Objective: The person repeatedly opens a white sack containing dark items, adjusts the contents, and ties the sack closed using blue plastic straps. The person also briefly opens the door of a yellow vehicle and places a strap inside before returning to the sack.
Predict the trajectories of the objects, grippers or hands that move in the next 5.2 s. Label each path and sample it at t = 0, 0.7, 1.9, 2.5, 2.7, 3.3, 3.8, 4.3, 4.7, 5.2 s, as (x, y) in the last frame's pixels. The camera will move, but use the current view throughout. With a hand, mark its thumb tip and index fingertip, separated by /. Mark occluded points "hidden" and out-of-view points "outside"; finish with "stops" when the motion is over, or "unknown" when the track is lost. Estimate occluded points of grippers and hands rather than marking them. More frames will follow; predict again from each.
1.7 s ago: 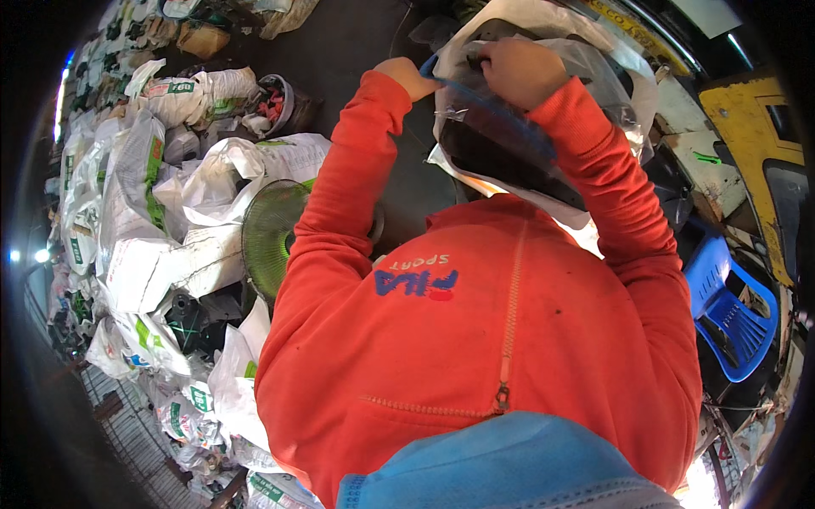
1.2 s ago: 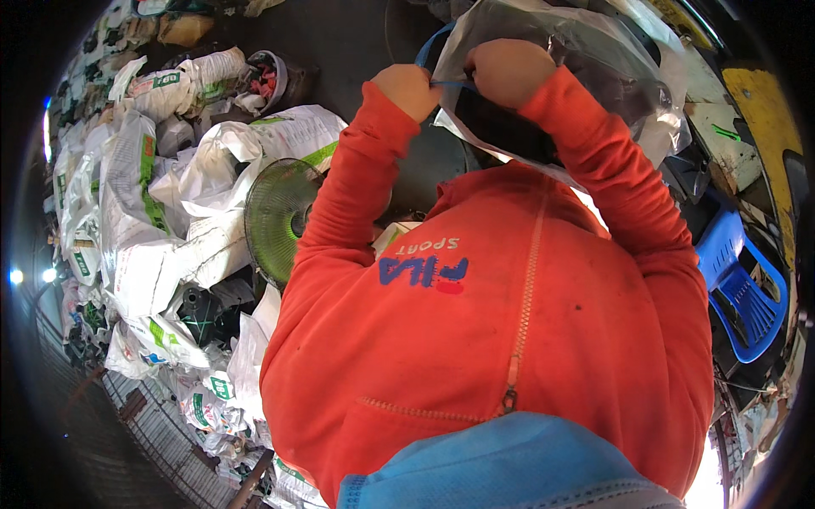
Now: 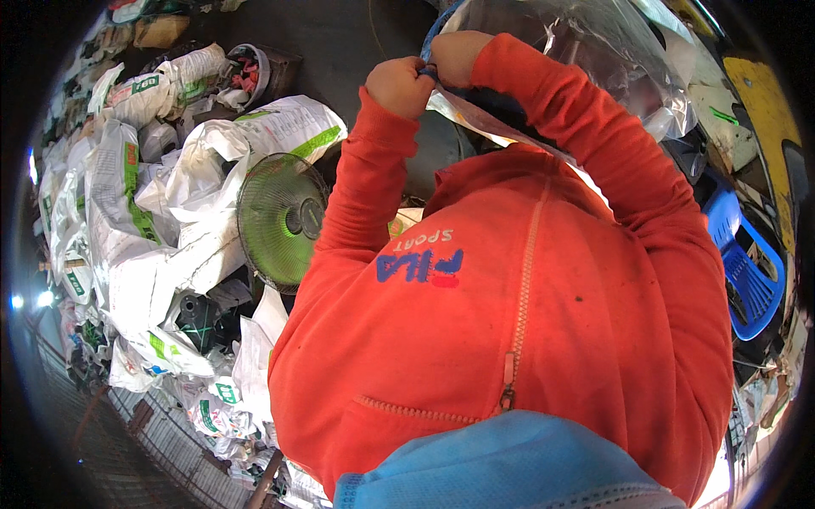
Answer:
white woven sack: (560, 83) (560, 83) (482, 78) (510, 80) (514, 83) (509, 72) (471, 82) (491, 85) (513, 75) (511, 74)
blue plastic strap: (428, 53) (623, 8) outside stops
black cutter with green handle: hidden outside (479, 52) (498, 40) (499, 44) (479, 63) (478, 57) (478, 56) (485, 53) (474, 64)
left hand: (432, 72)/(427, 69) outside (463, 86)/(468, 77) (484, 71)/(463, 56) (484, 77)/(454, 56) (460, 86)/(435, 91) (472, 98)/(451, 104) (480, 81)/(458, 64) (460, 87)/(443, 73) (458, 88)/(435, 87)
right hand: (443, 73)/(447, 70) outside (471, 63)/(475, 64) (488, 56)/(490, 51) (488, 53)/(496, 48) (474, 79)/(483, 88) (471, 72)/(478, 69) (479, 84)/(475, 81) (476, 77)/(489, 68) (474, 75)/(483, 77)

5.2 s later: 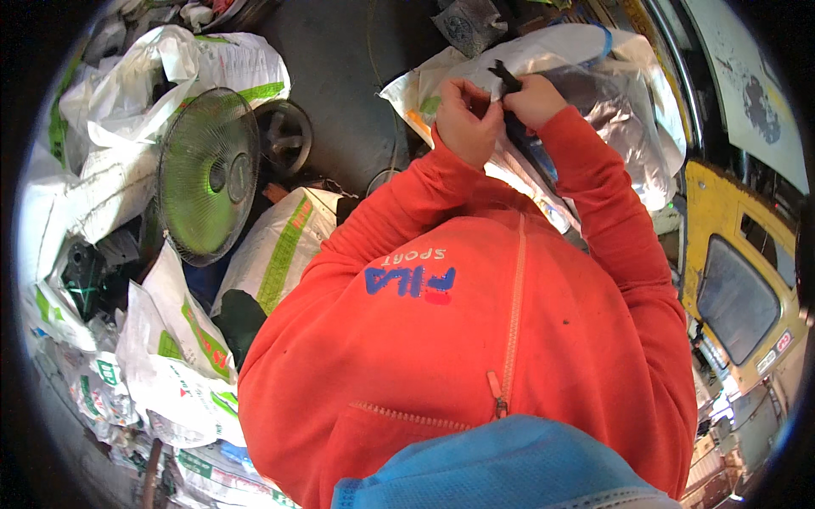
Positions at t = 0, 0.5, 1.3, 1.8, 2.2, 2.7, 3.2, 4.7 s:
white woven sack: (545, 115) (523, 110) (525, 114) (534, 120) (533, 120) (527, 118) (529, 112) (568, 118)
blue plastic strap: (602, 46) (602, 46) (602, 46) (602, 46) (602, 46) (602, 46) (602, 46) (621, 37)
black cutter with green handle: (509, 87) (524, 87) (526, 90) (509, 96) (524, 86) (530, 82) (523, 79) hidden
left hand: (494, 104)/(475, 91) (479, 107)/(471, 97) (487, 97)/(480, 86) (496, 106)/(480, 82) (502, 112)/(482, 100) (480, 96)/(490, 98) (491, 89)/(498, 96) (458, 6)/(467, 11)

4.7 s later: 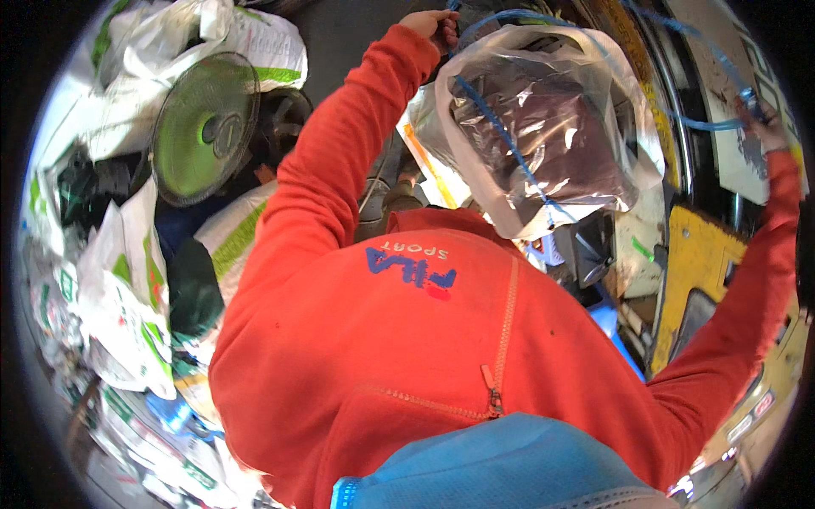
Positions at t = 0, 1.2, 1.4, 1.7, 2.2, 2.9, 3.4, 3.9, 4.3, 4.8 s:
white woven sack: (537, 130) (535, 125) (517, 116) (512, 130) (519, 126) (539, 125) (535, 117) (529, 121) (529, 119) (514, 125)
blue plastic strap: (586, 36) (472, 110) (473, 2) (452, 7) (456, 6) (525, 28) (556, 120) (498, 158) (502, 165) (485, 150)
black cutter with green handle: (754, 109) (596, 89) (502, 17) (479, 26) (502, 39) (524, 61) hidden hidden hidden hidden
clear plastic bag: (541, 134) (541, 134) (541, 134) (541, 134) (541, 134) (541, 134) (555, 119) (559, 130) (555, 131) (532, 113)
left hand: (446, 13)/(452, 17) outside/(438, 1) (452, 6)/(455, 12) (428, 71)/(410, 78) (443, 150)/(430, 161) (499, 110)/(485, 93) (472, 72)/(476, 83) (473, 63)/(484, 89) (491, 52)/(498, 77) (482, 12)/(488, 26)
right hand: (738, 85)/(736, 68) (587, 94)/(585, 72) (497, 29)/(491, 26) (465, 38)/(462, 43) (471, 33)/(474, 43) (489, 47)/(494, 60) (610, 177)/(600, 133) (610, 216)/(603, 182) (605, 204)/(589, 173) (605, 182)/(576, 156)

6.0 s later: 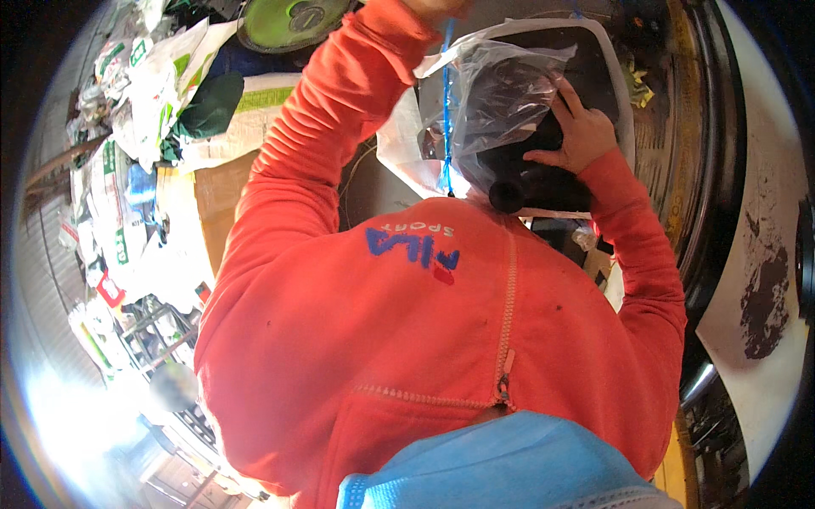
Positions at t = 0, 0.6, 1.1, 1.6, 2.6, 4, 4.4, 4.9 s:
white woven sack: (509, 115) (484, 138) (377, 156) (390, 130) (383, 147) (366, 165) (461, 164) (500, 159)
blue plastic strap: (447, 83) (540, 29) hidden hidden hidden hidden (446, 19) (489, 64)
left hand: outside (530, 55)/(537, 65) (525, 44)/(541, 65) (534, 46)/(546, 56) (516, 64)/(525, 67) (513, 65)/(518, 59) (452, 78)/(454, 72) (461, 115)/(463, 129)

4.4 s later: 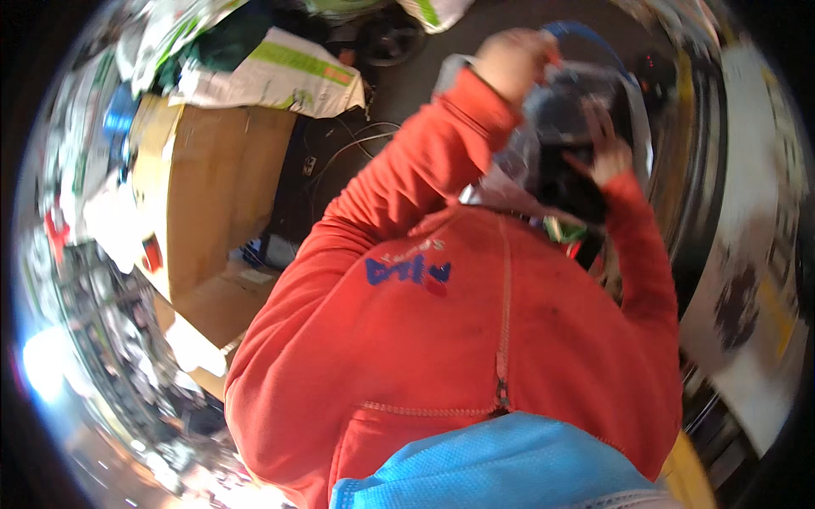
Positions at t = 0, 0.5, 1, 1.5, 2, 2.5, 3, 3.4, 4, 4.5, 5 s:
white woven sack: (550, 140) (579, 147) (601, 139) (581, 136) (541, 137) (551, 122) (556, 127) (547, 134) (535, 135) stops
blue plastic strap: (570, 31) (601, 74) (606, 37) (538, 52) (479, 105) (527, 41) (533, 66) (532, 68) (532, 74) stops
left hand: (554, 74)/(555, 70) (570, 100)/(562, 112) (585, 47)/(576, 66) (613, 4)/(603, 10) (627, 44)/(621, 48) (594, 50)/(576, 25) (589, 56)/(587, 53) (594, 60)/(592, 56) (596, 63)/(592, 60) (604, 65)/(597, 59) (607, 72)/(602, 67)
right hand: (565, 155)/(588, 103) (558, 160)/(586, 107) (559, 162)/(590, 110) (559, 162)/(587, 112) (557, 161)/(588, 110) (560, 167)/(589, 118) (647, 143)/(656, 134) (596, 98)/(601, 97) (592, 92)/(595, 91) (596, 82)/(594, 79) (595, 80)/(597, 84)

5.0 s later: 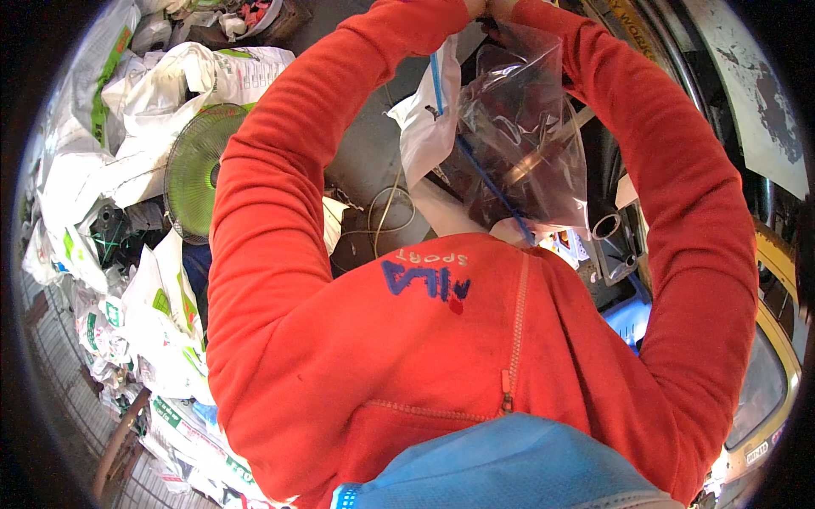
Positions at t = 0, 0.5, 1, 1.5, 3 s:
white woven sack: (507, 134) (519, 117) stops
blue plastic strap: (437, 79) (429, 53) (406, 56) (410, 59) (506, 17)
left hand: (476, 0)/outside outside outside outside (482, 31)/(494, 23)
right hand: (470, 13)/(474, 11) outside outside outside (471, 8)/(464, 5)

